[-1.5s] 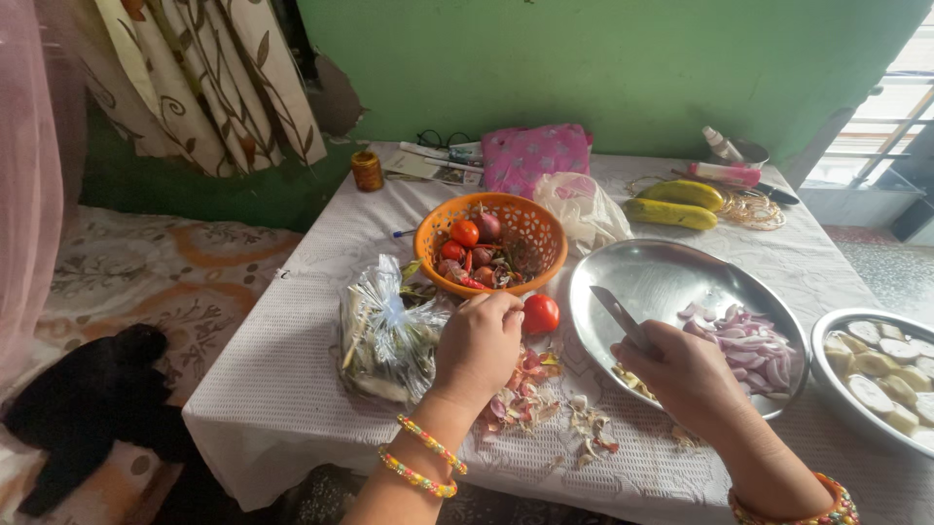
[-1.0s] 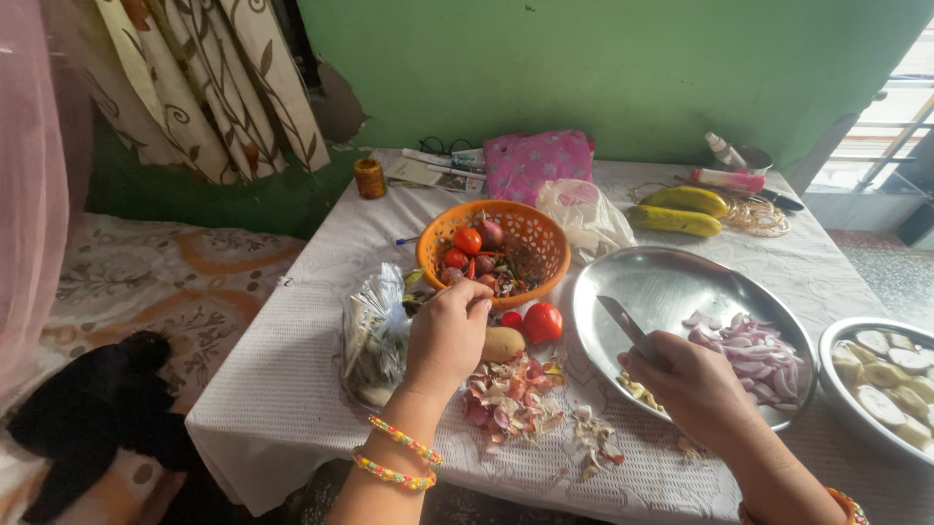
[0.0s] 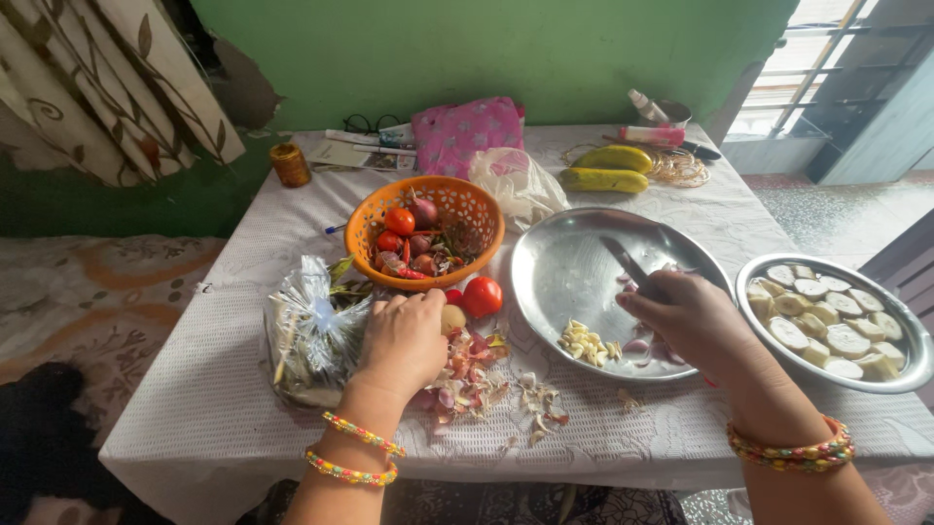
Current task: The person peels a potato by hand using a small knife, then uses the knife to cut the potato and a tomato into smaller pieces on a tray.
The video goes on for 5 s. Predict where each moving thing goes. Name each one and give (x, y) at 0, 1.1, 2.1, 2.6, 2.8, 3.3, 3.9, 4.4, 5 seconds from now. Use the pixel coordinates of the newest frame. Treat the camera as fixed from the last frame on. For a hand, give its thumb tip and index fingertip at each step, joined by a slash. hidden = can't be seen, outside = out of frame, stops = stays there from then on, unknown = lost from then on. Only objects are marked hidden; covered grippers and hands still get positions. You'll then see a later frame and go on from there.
small knife: (632, 268) (524, 308) (481, 321) (478, 319) (477, 320) (490, 322) (485, 328) (478, 339) (477, 338)
potato: (447, 319) (480, 364) (470, 356) (470, 357) (475, 358) (479, 369) (479, 364) (472, 357) (479, 365)
left hand: (433, 330)/(435, 312) (457, 347)/(500, 327) (447, 351)/(477, 324) (454, 343)/(482, 320) (459, 337)/(487, 321) (463, 332)/(490, 322) (456, 327)/(477, 319) (448, 325)/(478, 315) (456, 329)/(478, 326)
right hand: (620, 298)/(634, 312) (515, 340)/(553, 358) (475, 362)/(517, 364) (484, 351)/(517, 354) (490, 347)/(510, 347) (479, 411)/(506, 367) (474, 403)/(505, 372) (471, 396)/(513, 374) (463, 425)/(514, 368)

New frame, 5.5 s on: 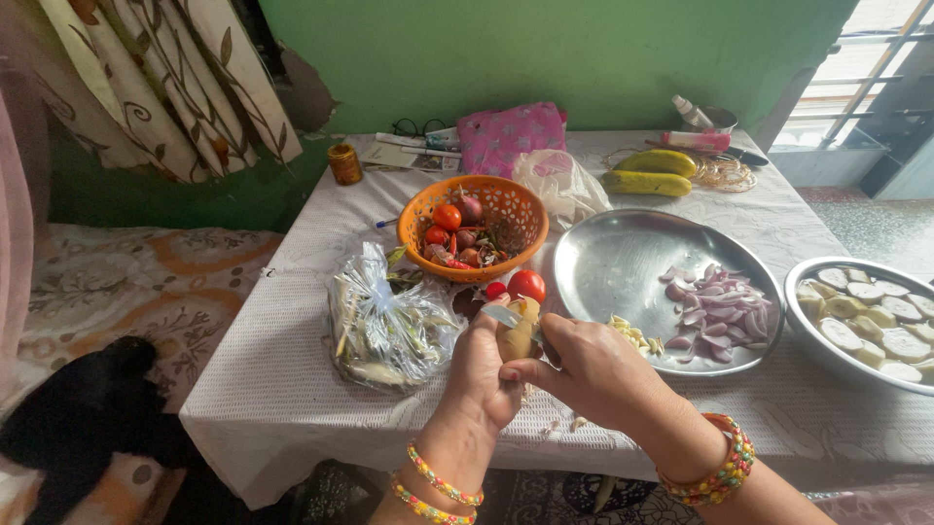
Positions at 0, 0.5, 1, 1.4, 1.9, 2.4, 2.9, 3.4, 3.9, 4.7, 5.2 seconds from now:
small knife: (518, 322) (509, 331) (520, 311) (517, 318) (511, 325) (521, 296) (516, 306) (517, 314) (519, 317) (516, 332) (508, 335)
left hand: (499, 303)/(514, 297) (489, 294)/(509, 295) (485, 294)/(515, 294) (484, 296)/(513, 298) (486, 293)/(509, 294) (485, 291)/(509, 305) (480, 300)/(505, 311) (492, 307)/(515, 312) (492, 307)/(513, 308) (488, 301)/(507, 297) (477, 294)/(505, 295)
right hand: (506, 376)/(558, 359) (509, 363)/(554, 361) (512, 358)/(560, 348) (512, 354)/(551, 350) (511, 349)/(551, 350) (516, 336)/(555, 331) (516, 333)/(553, 338) (511, 361)/(552, 361) (506, 395)/(562, 362) (505, 385)/(549, 367) (507, 358)/(542, 367)

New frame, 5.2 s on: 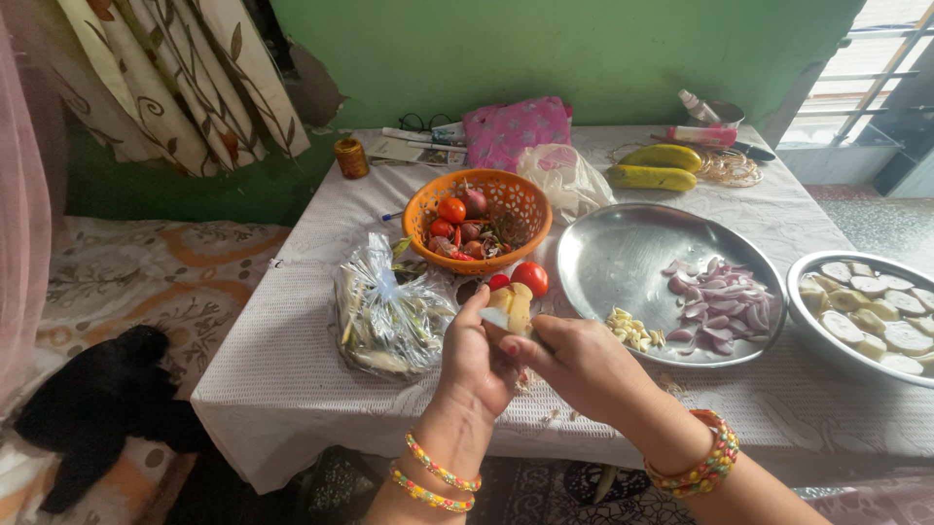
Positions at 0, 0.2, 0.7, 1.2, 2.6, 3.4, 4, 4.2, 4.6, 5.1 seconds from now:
small knife: (511, 325) (516, 316) (513, 318) (512, 318) (515, 305) (519, 307) (509, 320) (501, 334) (517, 310) (510, 321)
potato: (508, 314) (509, 325) (507, 322) (507, 324) (506, 331) (509, 333) (503, 326) (505, 317) (506, 328) (507, 319)
left hand: (481, 285)/(509, 286) (495, 291)/(513, 292) (488, 295)/(505, 299) (489, 289)/(505, 297) (492, 297)/(511, 299) (501, 295)/(520, 296) (492, 290)/(509, 295) stops
right hand: (510, 347)/(545, 357) (513, 348)/(552, 352) (503, 352)/(550, 345) (505, 353)/(548, 349) (501, 374)/(556, 349) (504, 375)/(554, 350) (497, 366)/(549, 355) (498, 356)/(540, 359) (500, 367)/(552, 342) (502, 355)/(547, 352)

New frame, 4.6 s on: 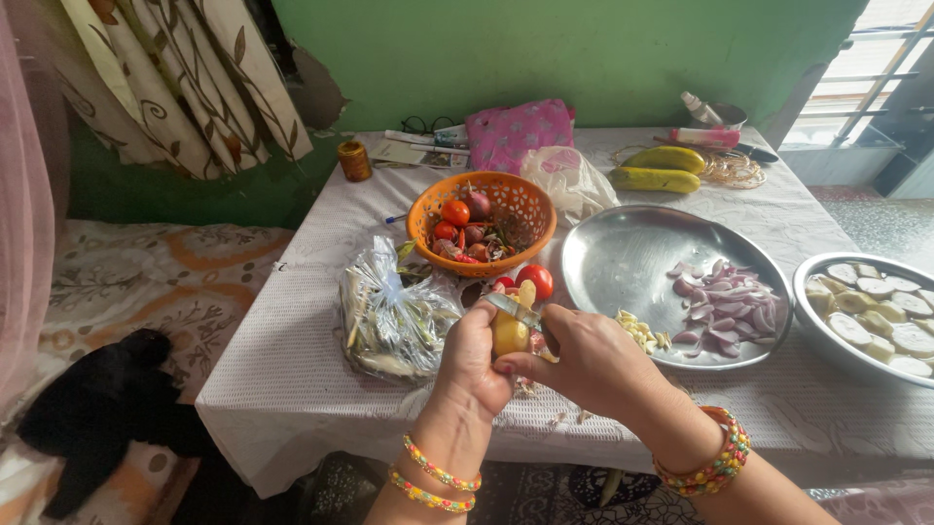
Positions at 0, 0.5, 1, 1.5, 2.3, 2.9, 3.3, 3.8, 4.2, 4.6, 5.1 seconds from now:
small knife: (521, 314) (514, 325) (515, 315) (523, 296) (527, 295) (528, 302) (525, 307) (519, 319) (512, 327) (504, 334) (520, 294)
left hand: (493, 293)/(509, 285) (489, 289)/(510, 294) (486, 289)/(511, 285) (502, 296)/(513, 298) (508, 300)/(518, 301) (515, 304)/(523, 303) (508, 302)/(523, 302) (503, 292)/(511, 292) (495, 290)/(512, 291) (489, 288)/(511, 286) (476, 281)/(510, 287)
right hand: (504, 371)/(556, 345) (506, 359)/(551, 355) (503, 355)/(537, 347) (504, 379)/(554, 344) (504, 381)/(554, 341) (511, 378)/(550, 347) (509, 376)/(561, 349) (506, 366)/(558, 356) (506, 357)/(547, 357) (503, 351)/(544, 355) (500, 367)/(546, 343)

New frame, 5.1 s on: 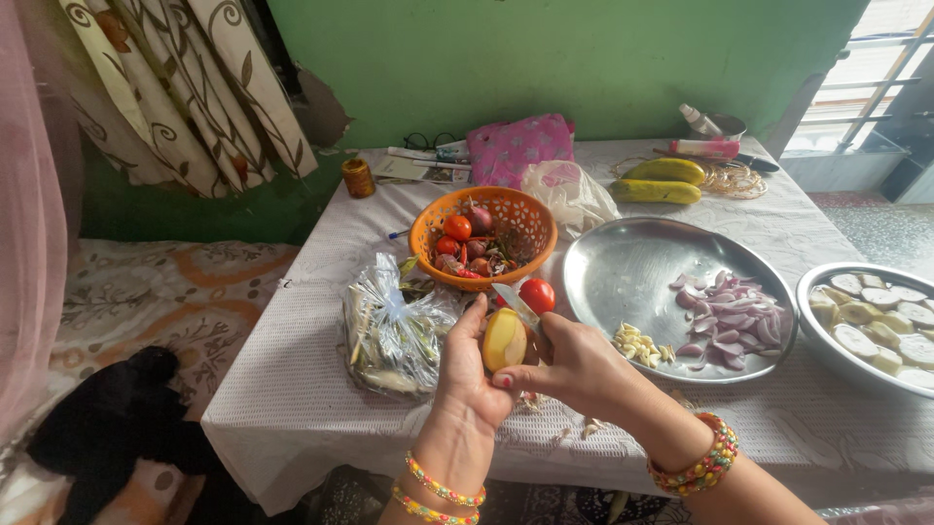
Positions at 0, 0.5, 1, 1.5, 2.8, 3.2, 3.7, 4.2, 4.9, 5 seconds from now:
small knife: (522, 309) (521, 313) (517, 322) (514, 336) (502, 346) (522, 314) (524, 311) (522, 313) (514, 333) (511, 335)
left hand: (478, 296)/(512, 301) (501, 306)/(518, 305) (497, 303)/(509, 296) (499, 304)/(521, 300) (477, 302)/(504, 300) (481, 303)/(512, 304) stops
right hand: (503, 383)/(549, 358) (503, 383)/(555, 361) (504, 379)/(550, 362) (506, 368)/(547, 366) (501, 367)/(539, 376) (499, 375)/(553, 362) (521, 331)/(550, 345) (502, 379)/(557, 357) (502, 371)/(547, 367) (503, 370)/(545, 367)

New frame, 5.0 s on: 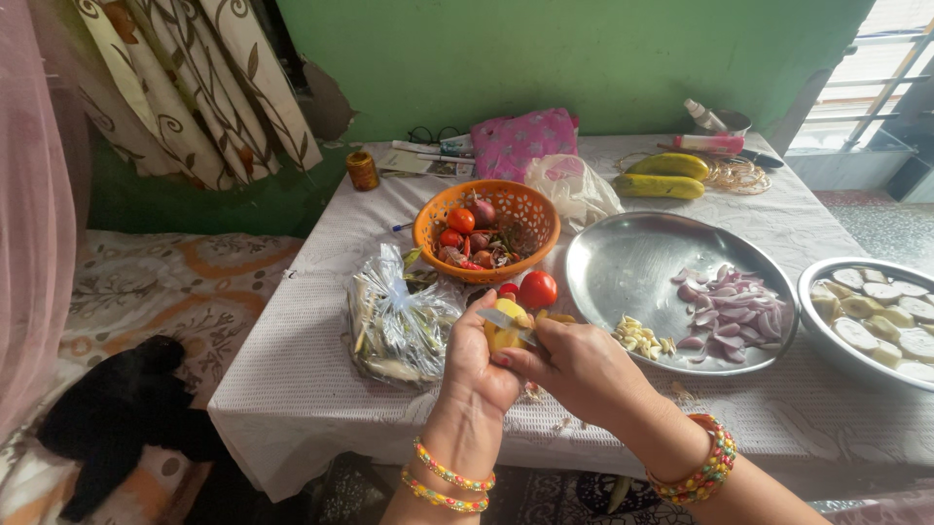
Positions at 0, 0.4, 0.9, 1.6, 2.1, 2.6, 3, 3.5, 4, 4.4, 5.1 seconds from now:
small knife: (512, 325) (511, 330) (524, 297) (525, 306) (520, 318) (517, 325) (515, 327) (508, 337) (515, 322) (512, 332) (526, 297)
left hand: (488, 294)/(514, 295) (480, 291)/(503, 297) (501, 299)/(510, 295) (509, 304)/(525, 299) (504, 303)/(516, 298) (502, 296)/(515, 297) (500, 301)/(512, 301) (497, 300)/(509, 301) (504, 298)/(510, 296) stops
right hand: (504, 360)/(545, 357) (506, 349)/(537, 359) (513, 363)/(562, 347) (516, 373)/(568, 349) (512, 364)/(556, 355) (511, 370)/(558, 358) (508, 372)/(553, 359) (504, 369)/(548, 360) (503, 369)/(553, 350) (506, 365)/(551, 361) (506, 381)/(558, 348)

